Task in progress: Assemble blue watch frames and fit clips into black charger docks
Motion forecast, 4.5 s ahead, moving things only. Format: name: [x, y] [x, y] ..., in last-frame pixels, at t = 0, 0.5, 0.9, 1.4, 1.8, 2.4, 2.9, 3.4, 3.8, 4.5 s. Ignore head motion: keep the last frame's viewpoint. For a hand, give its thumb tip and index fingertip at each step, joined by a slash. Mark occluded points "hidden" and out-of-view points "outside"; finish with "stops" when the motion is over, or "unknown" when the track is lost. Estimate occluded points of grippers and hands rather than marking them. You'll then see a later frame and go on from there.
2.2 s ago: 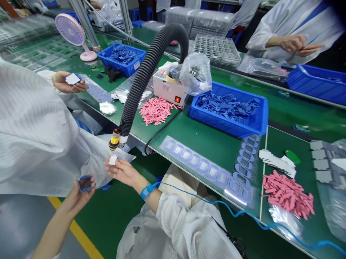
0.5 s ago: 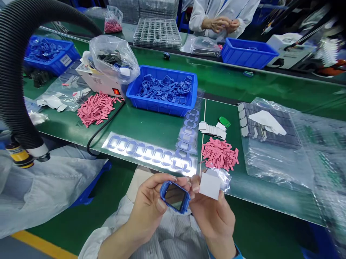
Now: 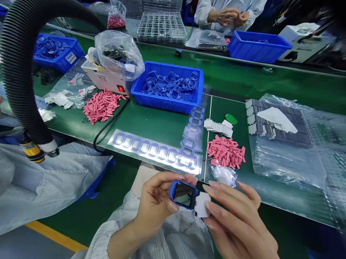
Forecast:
blue watch frame with LCD: [183, 195] [184, 190] [187, 181] [184, 176] [183, 171] [187, 179] [188, 178] [191, 179] [191, 180] [196, 180]
white backlight plate: [203, 204] [185, 188] [187, 180] [185, 175] [183, 170] [187, 178] [188, 177] [190, 178] [191, 180] [196, 180]
pink connector strip: hidden hidden hidden hidden [202, 164] [198, 183] [196, 186] [200, 184] [202, 185] [207, 184]
left hand: [176, 206]/[181, 181] [180, 196]/[184, 176] [180, 178]/[184, 168] [177, 172]/[183, 165] [176, 166]/[183, 160] [180, 175]/[188, 165] [180, 176]/[187, 166] [184, 183]/[187, 165] [185, 186]/[186, 167] [191, 185]/[190, 165]
right hand: [204, 211]/[202, 207] [188, 208]/[186, 195] [203, 197]/[198, 173] [213, 138]/[214, 140] [216, 161]/[208, 162] [214, 183]/[203, 182] [212, 205]/[200, 192] [197, 193]/[201, 174] [200, 194]/[205, 173] [202, 191]/[208, 174]

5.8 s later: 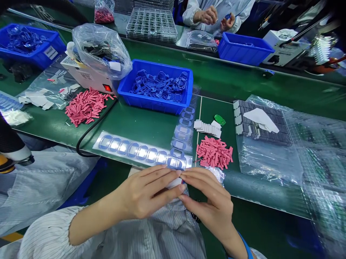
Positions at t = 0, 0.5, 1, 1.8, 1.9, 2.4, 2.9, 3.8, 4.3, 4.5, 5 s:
blue watch frame with LCD: [176, 183] [174, 184] [148, 165] [181, 157] [181, 154] [174, 142] [114, 176] [10, 203] [28, 198] [7, 200] [7, 205]
blue watch faceplate with clear window: hidden hidden hidden hidden hidden [183, 162] [163, 192] [49, 182] [51, 174] [38, 186] [37, 181]
left hand: [169, 195]/[186, 189] [168, 175]/[178, 176] [144, 161]/[151, 158] [181, 153]/[182, 147] [180, 149]/[182, 144] [171, 138]/[176, 135] [107, 172]/[117, 166] [12, 203]/[13, 191] [31, 198]/[28, 191] [15, 201]/[8, 192] [18, 199]/[16, 193]
right hand: [180, 194]/[182, 178] [173, 199]/[179, 168] [184, 182]/[176, 175] [184, 162]/[183, 156] [186, 161]/[184, 154] [187, 171]/[186, 159] [168, 204]/[154, 179] [53, 173]/[44, 178] [55, 165]/[46, 170] [41, 179]/[36, 184] [40, 171]/[34, 178]

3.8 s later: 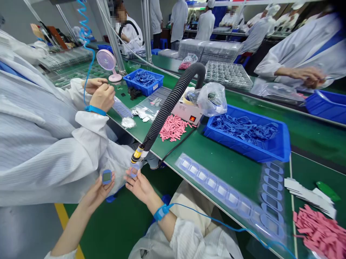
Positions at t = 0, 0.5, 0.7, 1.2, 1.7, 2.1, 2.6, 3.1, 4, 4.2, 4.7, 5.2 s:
blue watch frame with LCD: [107, 177] [118, 180] [109, 175] [111, 179] [140, 173] [221, 216] [325, 257] outside outside outside outside outside
blue watch faceplate with clear window: [133, 173] [137, 168] [130, 174] [131, 170] [162, 210] [293, 253] outside outside outside outside outside outside
left hand: [108, 178]/[111, 168] [118, 180]/[121, 174] [110, 177]/[113, 169] [115, 178]/[117, 172] [138, 174]/[143, 166] [215, 208]/[224, 205] [302, 240]/[331, 244] [330, 250]/outside outside/[328, 248] outside/[341, 253] outside outside
right hand: [138, 168]/[130, 169] [142, 162]/[134, 163] [135, 169]/[127, 171] [136, 163]/[128, 166] [166, 207]/[155, 204] [307, 256]/[270, 236] outside outside outside outside outside outside

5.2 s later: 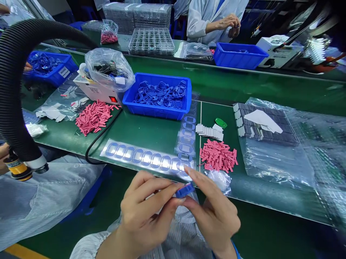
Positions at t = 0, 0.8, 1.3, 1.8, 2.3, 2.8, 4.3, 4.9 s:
blue watch frame with LCD: [184, 191] [178, 191] [182, 191] [183, 197] [180, 190] [179, 176] [197, 193] [187, 170]
white backlight plate: hidden hidden hidden hidden hidden hidden [197, 193] [187, 170]
pink connector strip: hidden hidden hidden hidden hidden hidden [195, 200] [189, 178]
blue watch faceplate with clear window: [184, 189] [178, 190] [182, 189] [183, 195] [180, 188] [179, 174] hidden hidden
left hand: [176, 194]/[184, 188] [180, 195]/[180, 188] [172, 191]/[181, 189] [177, 199]/[182, 195] [175, 190]/[174, 191] [175, 180]/[177, 176] [187, 174]/[202, 174] [181, 166]/[190, 161]
right hand: [183, 195]/[189, 178] [187, 192]/[183, 190] [179, 193]/[187, 182] [190, 199]/[189, 198] [190, 196]/[187, 193] [178, 183]/[185, 170] [198, 183]/[189, 180] [222, 119]/[224, 119]

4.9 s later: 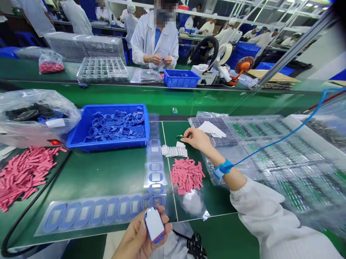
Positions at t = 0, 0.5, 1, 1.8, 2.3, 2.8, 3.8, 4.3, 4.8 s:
blue watch frame with LCD: [155, 225] outside outside outside outside outside outside outside [161, 175]
white backlight plate: [155, 224] [153, 229] [157, 249] hidden hidden hidden hidden hidden hidden
pink connector strip: [158, 237] [159, 242] outside hidden hidden hidden hidden hidden hidden
green circuit board: [181, 137] [159, 206] [165, 221] [155, 256] [154, 256] [161, 252] outside [178, 253] [162, 175]
left hand: [147, 222]/[158, 207] [142, 227]/[156, 213] [147, 250]/[160, 226] [159, 255]/[153, 226] [164, 256]/[154, 229] [165, 241]/[160, 230] [168, 249]/[170, 237] [163, 233]/[165, 220] unknown
right hand: [183, 138]/[185, 138] [178, 228]/[167, 224] [174, 225]/[164, 208] outside/[159, 230] [170, 255]/[160, 233] [175, 251]/[169, 228] [185, 248]/[177, 237] [187, 257]/[180, 226] [171, 174]/[167, 161]

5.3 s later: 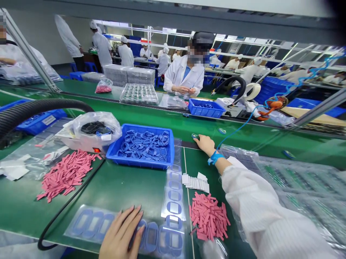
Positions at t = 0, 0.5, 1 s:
blue watch frame with LCD: [195, 137] [198, 149] [198, 149]
green circuit board: [195, 136] [198, 148] [198, 148]
left hand: [138, 227]/[143, 213] [137, 231]/[144, 222] [135, 241]/[132, 220]
right hand: [195, 138]/[198, 135] [180, 183]/[178, 179] [146, 222]/[139, 213]

